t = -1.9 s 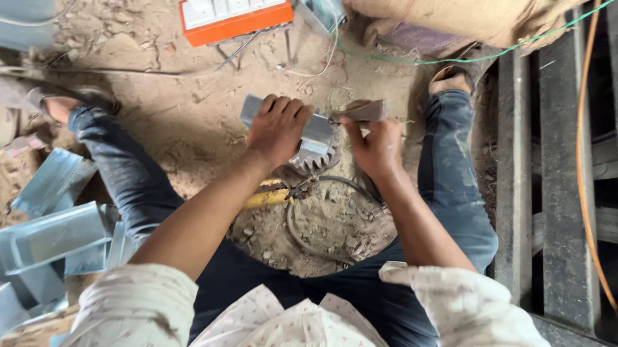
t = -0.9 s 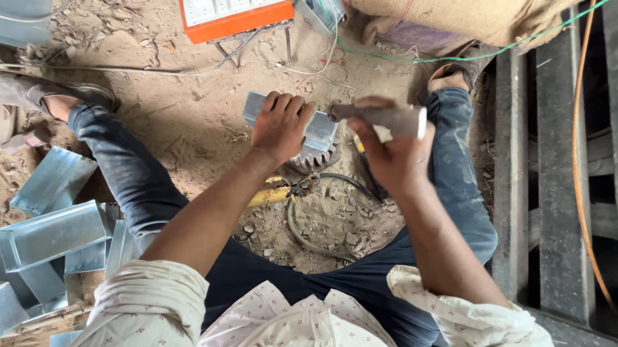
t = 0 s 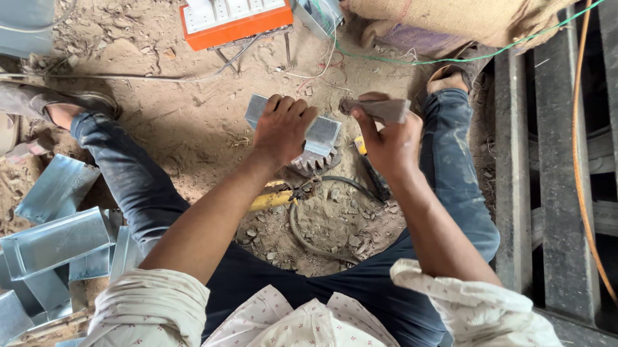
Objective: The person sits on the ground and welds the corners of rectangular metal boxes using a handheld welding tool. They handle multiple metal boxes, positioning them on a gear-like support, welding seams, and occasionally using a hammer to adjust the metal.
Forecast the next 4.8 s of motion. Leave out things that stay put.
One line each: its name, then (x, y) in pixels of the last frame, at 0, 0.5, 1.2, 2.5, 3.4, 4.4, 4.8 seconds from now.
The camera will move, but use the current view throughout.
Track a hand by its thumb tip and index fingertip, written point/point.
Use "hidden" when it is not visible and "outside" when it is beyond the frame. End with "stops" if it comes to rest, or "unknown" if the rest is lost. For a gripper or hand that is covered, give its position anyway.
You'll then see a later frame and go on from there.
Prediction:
rectangular galvanized metal box: (293, 124) (293, 124) (290, 122) (298, 122) (306, 118) (303, 117) (300, 117)
steel hammer head: (376, 109) (350, 185) (333, 225) stops
yellow and black welding electrode holder: (371, 168) (371, 168) (371, 161) (385, 166) (383, 156) (403, 147) (390, 158)
left hand: (293, 133)/(314, 110) (301, 115)/(313, 107) (315, 147)/(314, 97) (312, 139)/(316, 105) (314, 139)/(322, 103) stops
right hand: (351, 111)/(358, 102) (347, 192)/(346, 189) (362, 162)/(376, 154) (361, 182)/(378, 171) (353, 181)/(375, 159) (384, 145)/(386, 146) (377, 161)/(388, 153)

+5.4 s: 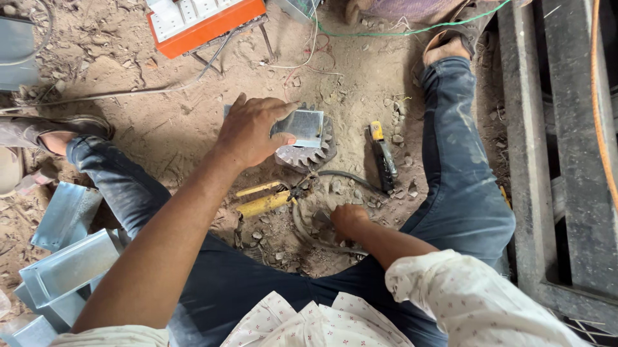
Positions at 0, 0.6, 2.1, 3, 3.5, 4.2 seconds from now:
steel hammer head: (340, 226) (318, 201) (330, 165) (354, 162) (336, 173) (320, 215)
left hand: (292, 145)/(295, 106) (295, 106)/(285, 121) (295, 103)/(287, 117) (296, 100)/(289, 111) (295, 102)/(287, 114) (322, 134)/(299, 106)
right hand: (337, 244)/(344, 226) (334, 208)/(338, 214) (333, 182)/(334, 172) (348, 175)/(346, 184) (334, 194)/(334, 196) (335, 225)/(340, 216)

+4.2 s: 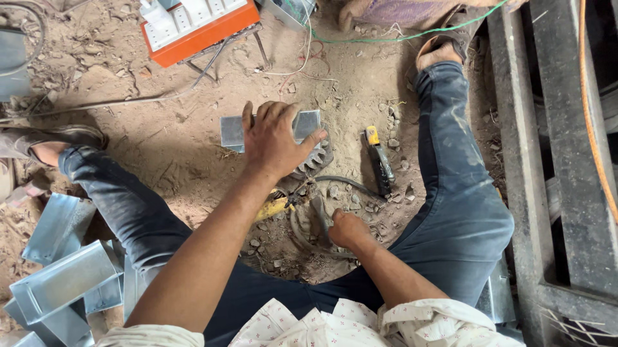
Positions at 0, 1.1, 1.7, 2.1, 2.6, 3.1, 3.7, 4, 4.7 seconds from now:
steel hammer head: (322, 218) (313, 228) stops
yellow and black welding electrode holder: (379, 160) (377, 159) (371, 158) (355, 166) (346, 167) stops
left hand: (324, 137)/(300, 108) (296, 185)/(295, 181) (347, 220)/(342, 189) (345, 226)/(337, 189) (289, 173)/(278, 129) (287, 173)/(276, 130) stops
right hand: (335, 227)/(340, 218) (374, 161)/(391, 161) (382, 162)/(379, 156) (359, 178)/(374, 144) (342, 184)/(366, 141) stops

